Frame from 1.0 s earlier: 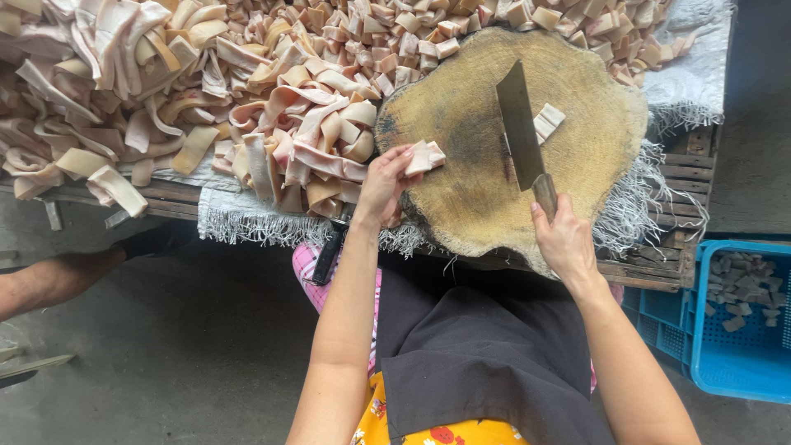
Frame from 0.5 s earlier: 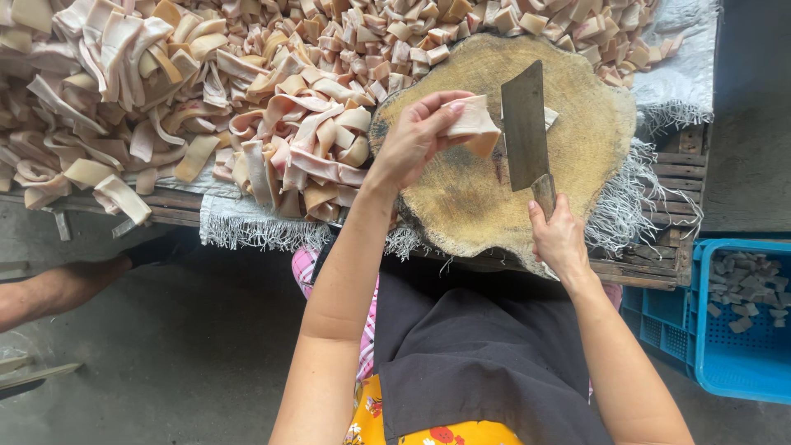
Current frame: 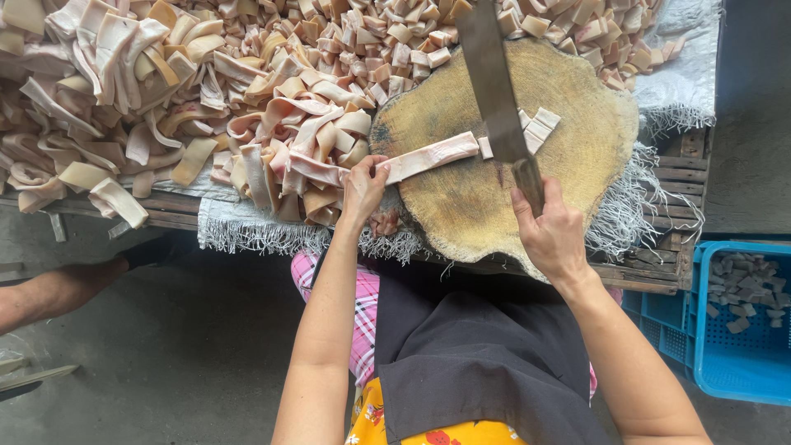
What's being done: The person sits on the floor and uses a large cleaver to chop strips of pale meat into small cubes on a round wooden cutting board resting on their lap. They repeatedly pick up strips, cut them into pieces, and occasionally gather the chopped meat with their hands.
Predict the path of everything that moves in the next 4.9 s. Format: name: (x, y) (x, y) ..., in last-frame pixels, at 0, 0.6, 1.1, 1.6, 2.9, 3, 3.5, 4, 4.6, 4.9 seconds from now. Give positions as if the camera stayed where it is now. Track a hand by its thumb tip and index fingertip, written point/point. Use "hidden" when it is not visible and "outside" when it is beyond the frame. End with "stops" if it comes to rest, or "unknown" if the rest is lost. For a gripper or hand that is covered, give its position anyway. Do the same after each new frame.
large metal cleaver: (499, 101) (497, 102) (473, 127) (473, 134) (486, 122) (503, 104) (468, 124) (457, 177) (516, 154) (528, 151)
pale meat strip: (428, 157) (427, 166) (425, 171) (437, 167) (454, 175) (455, 174) (452, 182) hidden hidden hidden
pale meat strip: (319, 171) (319, 171) (319, 171) (319, 171) (319, 171) (319, 171) (319, 171) (330, 171) (413, 162) (477, 165)
left hand: (385, 165)/(383, 160) (392, 173)/(390, 166) (398, 172)/(397, 166) (416, 169)/(414, 164) (440, 168)/(441, 165) (440, 168)/(443, 165) (441, 177)/(442, 167) (305, 162)/(284, 150) (404, 145)/(404, 133) (416, 166)/(415, 160)
right hand: (516, 196)/(532, 188) (512, 183)/(523, 185) (494, 195)/(507, 191) (495, 199)/(513, 198) (506, 204)/(521, 191) (515, 200)/(531, 188) (489, 193)/(499, 195) (490, 241)/(501, 233) (529, 220)/(544, 220) (531, 217)/(546, 216)

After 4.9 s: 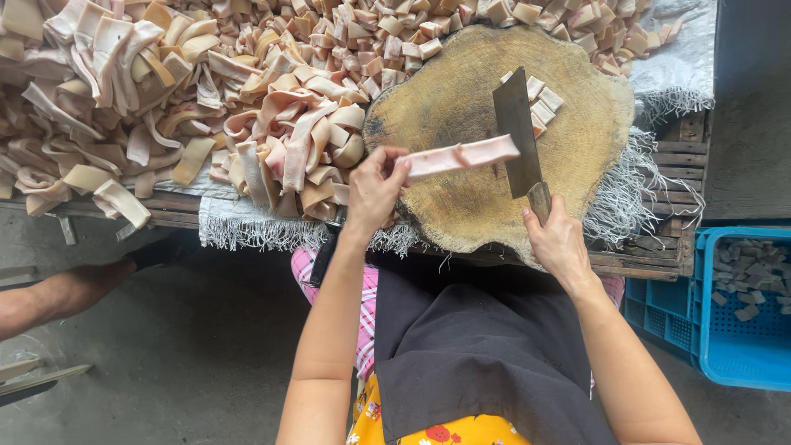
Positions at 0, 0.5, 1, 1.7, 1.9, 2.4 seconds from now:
large metal cleaver: (520, 142) (514, 93) (497, 88) (502, 91) (528, 62) (510, 72)
pale meat strip: (457, 157) (429, 170) (437, 158) (418, 163) (430, 159) (433, 159)
left hand: (407, 161)/(406, 154) (393, 185)/(383, 180) (405, 173)/(404, 169) (386, 172)/(382, 168) (398, 171)/(395, 166) (410, 167)/(407, 161)
right hand: (525, 209)/(540, 207) (513, 189)/(527, 182) (512, 170)/(528, 159) (513, 163)/(525, 163) (523, 148)/(536, 143) (518, 153)/(531, 152)

